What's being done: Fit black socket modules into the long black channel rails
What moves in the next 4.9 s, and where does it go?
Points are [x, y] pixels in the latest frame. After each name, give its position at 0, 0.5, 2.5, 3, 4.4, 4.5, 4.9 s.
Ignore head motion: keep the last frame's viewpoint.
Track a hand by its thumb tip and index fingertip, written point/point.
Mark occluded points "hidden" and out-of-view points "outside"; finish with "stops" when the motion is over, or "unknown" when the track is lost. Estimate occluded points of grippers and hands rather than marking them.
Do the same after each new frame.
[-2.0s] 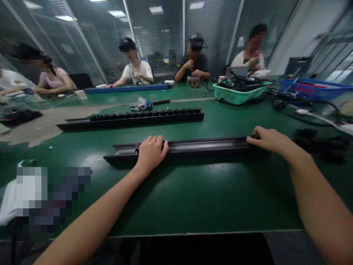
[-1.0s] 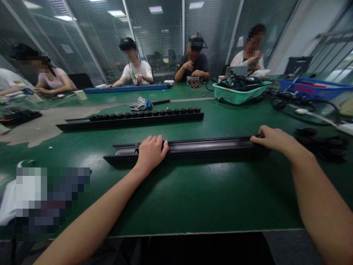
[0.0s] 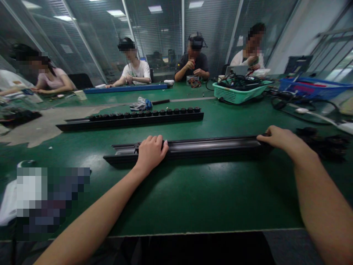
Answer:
black socket module: [268, 135] [273, 134] [304, 134] hidden hidden hidden hidden
right hand: [255, 136]/[265, 137] [260, 136]/[271, 137] [296, 139]/[302, 135] [280, 122]/[284, 118] [179, 151]/[179, 141] [179, 151]/[177, 139] [176, 150]/[176, 142]

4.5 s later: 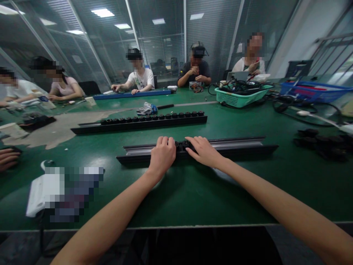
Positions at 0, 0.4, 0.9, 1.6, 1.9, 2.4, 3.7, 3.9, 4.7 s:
black socket module: [188, 145] [187, 145] [188, 145] [190, 144] [190, 144] [191, 144] [193, 144] stops
right hand: [187, 149]/[185, 139] [185, 149]/[184, 142] [186, 148]/[185, 142] [188, 147]/[186, 142] [188, 147]/[187, 143] [189, 148]/[187, 143] [191, 148]/[189, 144] stops

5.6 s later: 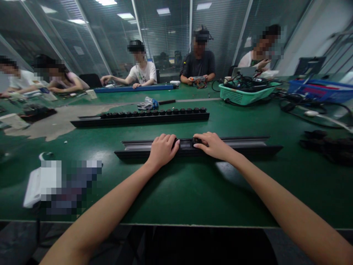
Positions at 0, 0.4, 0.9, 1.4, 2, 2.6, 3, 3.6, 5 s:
black socket module: [197, 141] [199, 141] [199, 141] [200, 141] [201, 141] [202, 141] [203, 140] stops
right hand: [195, 145]/[193, 140] [196, 145]/[194, 140] [197, 144]/[195, 140] [197, 144]/[195, 140] [199, 144]/[196, 140] [201, 144]/[198, 140] stops

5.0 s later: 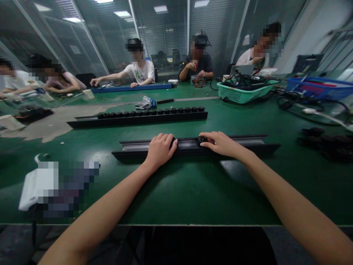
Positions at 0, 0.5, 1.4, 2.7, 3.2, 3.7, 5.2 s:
black socket module: [203, 139] [203, 140] [204, 140] [206, 139] [207, 139] [208, 139] [211, 139]
right hand: [201, 143]/[198, 138] [202, 143]/[198, 138] [197, 141]/[201, 139] [200, 140]/[202, 139] [200, 141]/[203, 139] [202, 142]/[204, 139] [206, 141]/[209, 138]

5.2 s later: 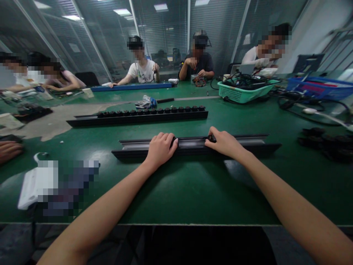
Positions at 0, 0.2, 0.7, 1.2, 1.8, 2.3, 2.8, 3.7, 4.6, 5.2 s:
black socket module: [212, 138] [211, 139] [210, 139] [212, 139] [213, 139] [215, 139] [216, 139] [219, 139] [222, 138] [223, 138]
right hand: [206, 141]/[209, 138] [205, 141]/[208, 138] [205, 141]/[207, 139] [206, 140]/[208, 138] [208, 139]/[210, 138] [209, 140]/[211, 138] [210, 140]/[212, 138] [213, 140]/[215, 138] [216, 140]/[218, 138] [217, 140]/[219, 138]

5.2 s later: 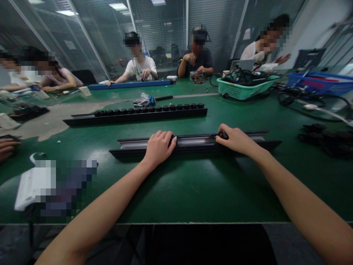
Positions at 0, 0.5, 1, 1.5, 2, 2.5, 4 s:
black socket module: [223, 135] [224, 135] [226, 135] [228, 135] [230, 134] [231, 134] [233, 134]
right hand: [216, 137]/[219, 135] [218, 137]/[221, 135] [218, 138]/[222, 136] [221, 138]/[224, 135] [223, 137]/[226, 135] [224, 138]/[227, 135] [225, 137]/[230, 135]

